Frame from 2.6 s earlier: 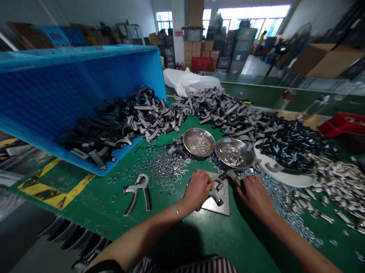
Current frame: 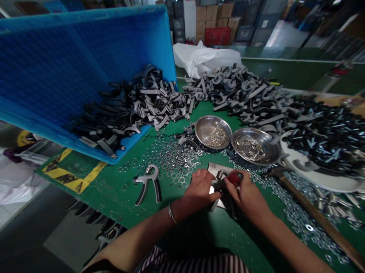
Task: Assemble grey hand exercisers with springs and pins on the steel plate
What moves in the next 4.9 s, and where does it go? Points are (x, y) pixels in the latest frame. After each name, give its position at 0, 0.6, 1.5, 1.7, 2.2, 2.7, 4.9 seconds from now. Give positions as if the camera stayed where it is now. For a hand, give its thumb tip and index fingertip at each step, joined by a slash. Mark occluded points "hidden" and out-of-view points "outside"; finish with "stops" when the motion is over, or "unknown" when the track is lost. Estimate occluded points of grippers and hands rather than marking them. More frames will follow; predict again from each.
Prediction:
red-handled screwdriver: (231, 179) (245, 176) (236, 179) (231, 164) (249, 174) (248, 178) (259, 193)
left hand: (221, 192)/(215, 182) (221, 193)/(215, 182) (222, 193)/(214, 181) (222, 193)/(214, 181) (224, 194)/(217, 179) (214, 183)/(206, 169) unknown
right hand: (225, 179)/(230, 175) (241, 176)/(242, 175) (229, 179)/(232, 179) (224, 169)/(228, 170) (244, 174)/(244, 175) (243, 176)/(243, 178) (226, 130)/(225, 132)

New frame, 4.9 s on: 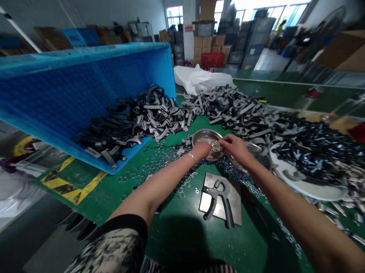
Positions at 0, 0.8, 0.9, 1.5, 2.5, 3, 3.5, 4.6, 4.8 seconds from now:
wooden-handled hammer: (303, 220) (303, 220) (303, 220) (303, 220) (303, 220) (292, 207) hidden (263, 220) (264, 222)
right hand: (221, 143)/(220, 145) (236, 204)/(237, 205) (233, 201)/(235, 204) (223, 196)/(220, 196) (235, 207)/(220, 194) (285, 210)/(279, 200) unknown

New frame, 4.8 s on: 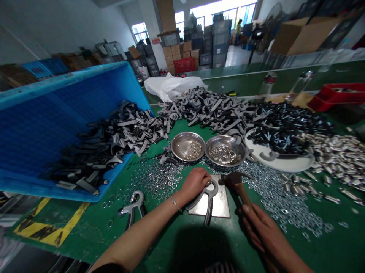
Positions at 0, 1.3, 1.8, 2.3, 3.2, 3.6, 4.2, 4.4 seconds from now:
grey hand exerciser: (206, 196) (206, 197) (171, 203) (133, 210) stops
wooden-handled hammer: (249, 206) (224, 190) (234, 210) (244, 232) (241, 247) stops
grey and black exerciser handle: hidden hidden hidden (161, 159) (169, 178) (178, 181) outside (155, 240)
left hand: (211, 177)/(210, 180) (204, 199)/(197, 185) (162, 212)/(162, 209) (160, 168)/(155, 167) (171, 182)/(172, 180) (171, 187)/(176, 183) (123, 262)/(130, 256) (163, 233)/(169, 225)
right hand: (243, 207)/(243, 216) (231, 193)/(233, 197) unknown

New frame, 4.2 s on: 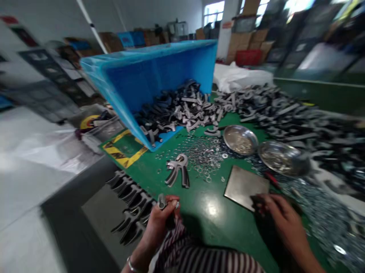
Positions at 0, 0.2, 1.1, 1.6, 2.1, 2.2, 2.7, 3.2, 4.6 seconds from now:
grey and black exerciser handle: (167, 210) (205, 197) (242, 206) (264, 211) (248, 207) (247, 202) (246, 200) (215, 204) (249, 190)
steel spring: hidden hidden hidden (283, 222) (283, 221) (283, 218) (266, 209) (214, 183) (244, 176)
left hand: (177, 199)/(178, 198) (216, 195)/(216, 193) (276, 232)/(279, 235) (280, 221)/(272, 217) (251, 217)/(259, 203) (249, 210)/(255, 197) (250, 207)/(248, 194) (221, 187)/(222, 193) (254, 180)/(252, 184)
right hand: (265, 202)/(258, 200) (288, 216)/(280, 212) (317, 208)/(313, 206) (292, 221)/(287, 225) (286, 220)/(279, 218) (285, 218)/(279, 215) (264, 208)/(264, 204) (225, 178)/(223, 180) (261, 202)/(255, 186)

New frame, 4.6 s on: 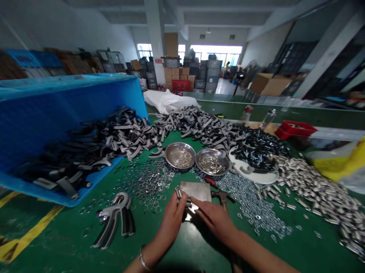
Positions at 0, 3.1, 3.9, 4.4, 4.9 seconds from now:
wooden-handled hammer: (226, 211) (226, 211) (226, 211) (226, 211) (227, 224)
grey and black exerciser handle: (187, 206) (191, 235) (196, 227) (198, 222) (191, 199)
steel spring: (179, 194) (185, 219) (193, 219) (194, 214) (199, 193)
left hand: (186, 195)/(188, 198) (199, 225)/(199, 228) (197, 218)/(199, 218) (198, 210)/(200, 210) (209, 169)/(210, 169)
right hand: (200, 211)/(193, 198) (202, 225)/(194, 249) (200, 225)/(199, 242) (202, 220)/(198, 238) (230, 232)/(229, 227)

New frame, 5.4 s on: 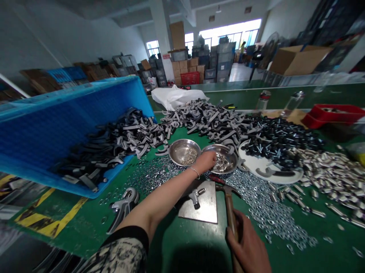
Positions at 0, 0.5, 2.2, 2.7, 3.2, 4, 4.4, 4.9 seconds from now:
wooden-handled hammer: (232, 220) (240, 224) (249, 212) stops
grey and black exerciser handle: (191, 198) (192, 197) (188, 195) (199, 228) (211, 264) (192, 256) (194, 254) (195, 218)
grey hooked exerciser handle: hidden hidden (161, 144) (134, 159) (180, 267) (186, 223) (190, 224) (196, 191)
steel spring: (201, 191) (201, 191) (204, 192) (208, 208) (214, 227) (197, 216) (204, 220) (203, 197)
left hand: (214, 161)/(216, 160) (193, 187)/(190, 191) (165, 147)/(163, 144) (129, 164)/(132, 161) (178, 254)/(185, 252) (189, 212)/(193, 218) (197, 239)/(192, 217) (204, 209)/(197, 192)
right hand: (230, 226)/(234, 213) (228, 216)/(229, 218) (203, 193)/(202, 189) (210, 207)/(205, 207) (210, 229)/(208, 238) (195, 222)/(196, 225) unknown

